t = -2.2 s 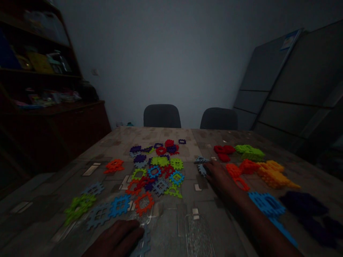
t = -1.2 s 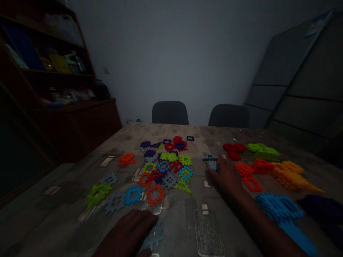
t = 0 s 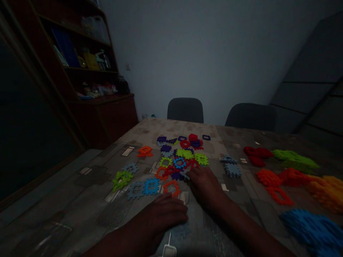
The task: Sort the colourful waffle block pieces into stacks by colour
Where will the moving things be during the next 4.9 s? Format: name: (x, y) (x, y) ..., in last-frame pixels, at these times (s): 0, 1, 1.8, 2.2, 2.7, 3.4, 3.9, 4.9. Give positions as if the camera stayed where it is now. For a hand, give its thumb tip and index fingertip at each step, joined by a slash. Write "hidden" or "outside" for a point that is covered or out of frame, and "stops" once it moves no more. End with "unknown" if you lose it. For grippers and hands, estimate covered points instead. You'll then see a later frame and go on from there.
grey square waffle block: (186, 174) (181, 221) (179, 226) (179, 226) hidden hidden hidden hidden
grey square waffle block: (136, 190) hidden (139, 188) (155, 198) (181, 228) (181, 228) (181, 228) hidden
grey square waffle block: (131, 168) (131, 168) (131, 168) (131, 168) (131, 168) (134, 170) (149, 176) (182, 229)
left hand: (169, 224)/(190, 221) (136, 196)/(145, 180) (132, 197)/(144, 179) (145, 208)/(158, 181) (163, 218)/(186, 203) (135, 174)/(135, 161) (151, 181)/(151, 161) (181, 243)/(186, 196)
right hand: (192, 180)/(186, 177) (189, 241)/(177, 205) (187, 251)/(173, 214) (195, 220)/(183, 200) (200, 208)/(192, 200) (190, 253)/(175, 215) (197, 219)/(186, 201) (202, 206)/(194, 196)

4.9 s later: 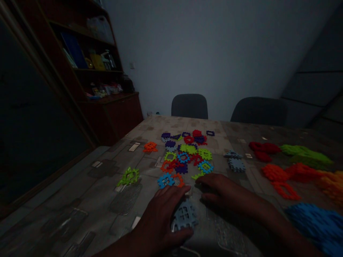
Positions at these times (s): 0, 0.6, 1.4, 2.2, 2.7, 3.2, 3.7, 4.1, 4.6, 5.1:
grey square waffle block: hidden hidden hidden (163, 142) (192, 210) (191, 211) (191, 210) (196, 200) (193, 210) (190, 211)
left hand: (185, 230)/(189, 188) (165, 245)/(177, 203) (170, 142)/(168, 139) (163, 147)/(163, 137) (182, 227)/(195, 195) (172, 228)/(175, 225) (181, 231)/(184, 196) (179, 230)/(183, 198) (177, 229)/(182, 199) (176, 223)/(181, 200)
right hand: (205, 198)/(197, 189) (185, 247)/(177, 202) (197, 237)/(185, 202) (211, 220)/(198, 187) (215, 206)/(205, 186) (205, 237)/(190, 194) (200, 229)/(191, 204) (200, 216)/(201, 198) (215, 217)/(186, 190) (198, 230)/(183, 193)

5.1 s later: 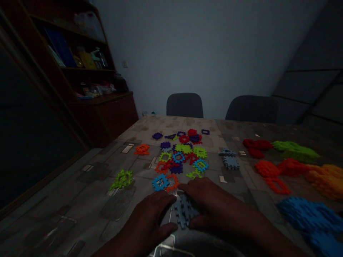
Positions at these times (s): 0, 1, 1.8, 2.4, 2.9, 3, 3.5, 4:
grey square waffle block: (185, 212) (189, 211) (189, 210) (192, 213) (229, 186) (231, 181) (233, 176) (236, 173)
left hand: (171, 225)/(177, 201) (177, 232)/(180, 204) (177, 228)/(182, 190) (178, 229)/(187, 191) (222, 201)/(229, 176) (223, 193)/(231, 173) (224, 186)/(227, 166) (226, 181)/(229, 167)
right hand: (193, 231)/(177, 194) (206, 236)/(182, 192) (204, 237)/(193, 198) (198, 239)/(192, 207) (232, 200)/(226, 184) (234, 193)/(227, 180) (239, 189)/(237, 180) (240, 184)/(240, 179)

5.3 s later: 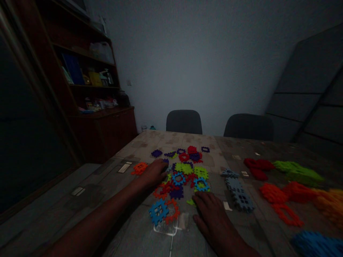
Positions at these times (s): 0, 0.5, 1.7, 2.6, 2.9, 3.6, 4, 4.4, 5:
grey square waffle block: (167, 169) (166, 168) (216, 175) (234, 182) (233, 183) (239, 183) stops
left hand: (168, 173)/(167, 170) (166, 170)/(167, 164) (216, 182)/(217, 163) (223, 191)/(233, 189) (222, 192)/(232, 186) (219, 196)/(227, 184) (172, 204)/(178, 197) (172, 211)/(180, 205) (172, 211)/(180, 204)
right hand: (199, 216)/(190, 200) (199, 221)/(187, 209) (251, 169)/(243, 164) (235, 182)/(237, 183) (235, 183)/(238, 183) (243, 179)/(241, 174) (229, 192)/(232, 171) (234, 194)/(231, 174) (236, 195)/(232, 175)

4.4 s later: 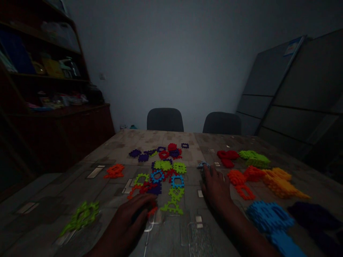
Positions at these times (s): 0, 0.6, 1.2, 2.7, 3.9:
left hand: (148, 209)/(156, 201) (148, 209)/(156, 201) (138, 196)/(146, 188) (148, 204)/(155, 196) (210, 164)/(208, 163)
right hand: (208, 184)/(205, 167) (209, 184)/(207, 167) (196, 173)/(193, 169) (211, 160)/(212, 155) (211, 165)/(212, 161)

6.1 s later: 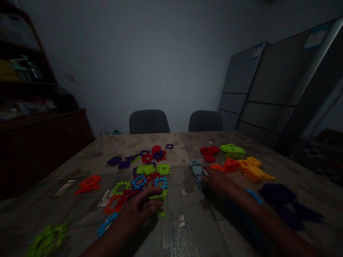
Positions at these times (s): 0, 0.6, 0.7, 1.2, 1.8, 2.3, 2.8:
blue square waffle frame: (107, 225) (107, 225) (107, 225) (107, 225) (110, 231) (120, 229) outside
left hand: (160, 204)/(160, 192) (142, 186)/(142, 178) (137, 182)/(138, 175) (104, 199)/(110, 195) (108, 247)/(113, 222) (120, 247)/(129, 209) outside/(143, 241)
right hand: (203, 178)/(202, 169) (205, 177)/(203, 169) (205, 177)/(202, 170) (174, 245)/(165, 243) (173, 232)/(161, 228) (173, 232)/(161, 229) (168, 196)/(157, 185)

